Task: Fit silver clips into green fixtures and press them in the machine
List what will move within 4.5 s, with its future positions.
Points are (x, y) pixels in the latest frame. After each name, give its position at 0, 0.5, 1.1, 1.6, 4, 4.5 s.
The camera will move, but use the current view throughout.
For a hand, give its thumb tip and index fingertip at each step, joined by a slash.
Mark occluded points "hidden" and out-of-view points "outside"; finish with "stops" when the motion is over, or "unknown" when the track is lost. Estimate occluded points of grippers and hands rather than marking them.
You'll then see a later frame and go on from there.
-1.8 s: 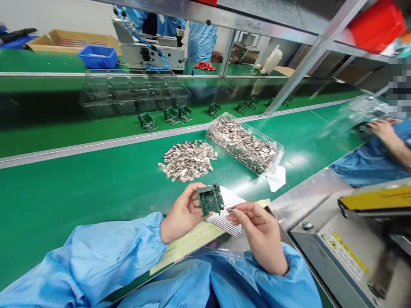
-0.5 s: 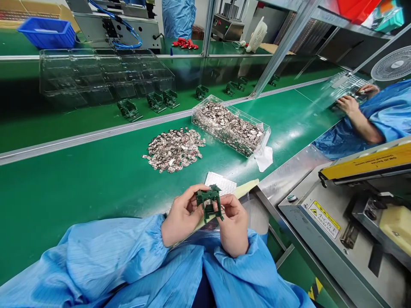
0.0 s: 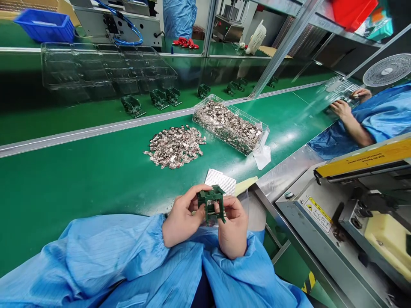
green plastic fixture: (211, 204) (197, 179) (214, 180) (224, 181) outside outside
left hand: (210, 205)/(211, 191) (202, 181)/(193, 167) (217, 184)/(209, 171) (228, 184)/(220, 172) (332, 279)/(349, 247) outside
right hand: (215, 203)/(219, 206) (199, 227)/(188, 218) (233, 206)/(223, 211) (230, 208)/(223, 219) outside/(391, 289) outside

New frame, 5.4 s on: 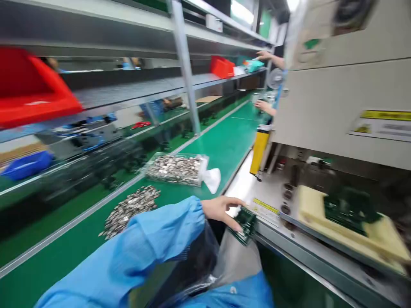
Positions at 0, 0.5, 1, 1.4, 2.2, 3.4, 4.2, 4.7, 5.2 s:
green plastic fixture: (245, 225) (229, 216) (68, 204) (91, 193) stops
green plastic fixture: hidden hidden hidden hidden outside (114, 252) (143, 257) (143, 260) (146, 265)
small silver clip: hidden hidden hidden hidden (161, 192) (136, 256) hidden hidden hidden
left hand: (240, 236)/(248, 213) (210, 233)/(222, 205) (71, 200)/(57, 198) outside outside (124, 260)/(111, 252) (142, 267)/(142, 244) (139, 262)/(141, 247) (143, 266)/(147, 251)

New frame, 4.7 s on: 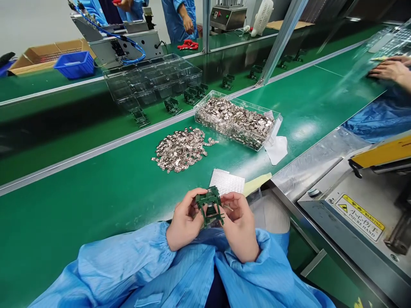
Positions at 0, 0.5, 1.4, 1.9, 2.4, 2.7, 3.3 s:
green plastic fixture: (210, 205) (214, 212) (237, 180) (236, 180) (243, 189) (245, 194) outside
left hand: (206, 206)/(207, 193) (211, 211)/(211, 198) (244, 187)/(233, 177) (241, 184)/(233, 172) (238, 191)/(239, 176) (238, 196)/(241, 182) outside
right hand: (216, 206)/(223, 200) (216, 213)/(231, 214) (242, 208)/(232, 217) (245, 210)/(241, 211) (243, 191)/(242, 190) (244, 191)/(248, 196) outside

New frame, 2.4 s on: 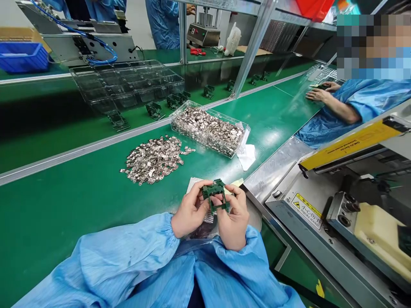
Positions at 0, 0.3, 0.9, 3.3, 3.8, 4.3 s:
green plastic fixture: hidden outside outside (82, 124) (101, 123) (101, 123)
green plastic fixture: (216, 196) (218, 201) outside hidden hidden hidden
left hand: (212, 198)/(213, 184) (212, 203)/(215, 189) (339, 246)/(359, 226) (94, 127)/(75, 117) (146, 218)/(152, 211) (152, 221)/(159, 215)
right hand: (216, 198)/(216, 198) (217, 198)/(221, 203) outside unknown

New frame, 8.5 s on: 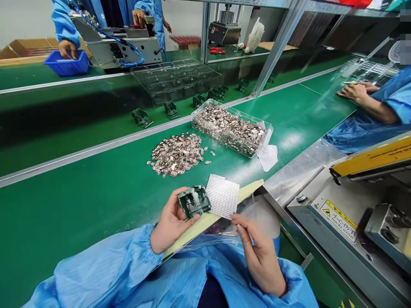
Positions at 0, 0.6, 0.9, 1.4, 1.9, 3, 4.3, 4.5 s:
green plastic fixture: (195, 202) (199, 206) (201, 210) (204, 212) (200, 216) (233, 188) (211, 199) (213, 202)
small silver clip: (231, 216) (216, 215) hidden hidden hidden hidden hidden hidden
left hand: (200, 215)/(190, 191) (203, 222)/(193, 197) (202, 223)/(195, 200) (202, 221)/(200, 203) (199, 216)/(199, 205) (238, 192)/(228, 179) (209, 203)/(208, 190) (209, 206)/(209, 192)
right hand: (241, 228)/(232, 223) (230, 217)/(225, 211) (217, 215)/(214, 214) (208, 213)/(208, 216) (207, 214)/(207, 215) (233, 214)/(225, 219) (221, 207)/(219, 204) (218, 206)/(215, 204)

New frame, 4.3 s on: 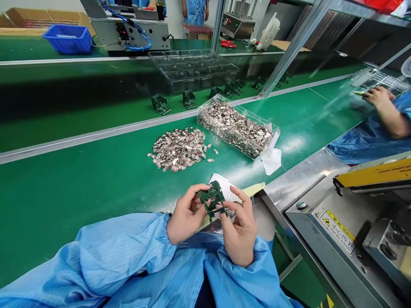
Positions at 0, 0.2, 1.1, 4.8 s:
green plastic fixture: (213, 198) (214, 202) outside hidden
left hand: (210, 203)/(210, 190) (210, 206)/(211, 192) (341, 275)/(353, 245) (98, 163)/(74, 149)
right hand: (223, 208)/(220, 205) (220, 206)/(217, 204) outside unknown

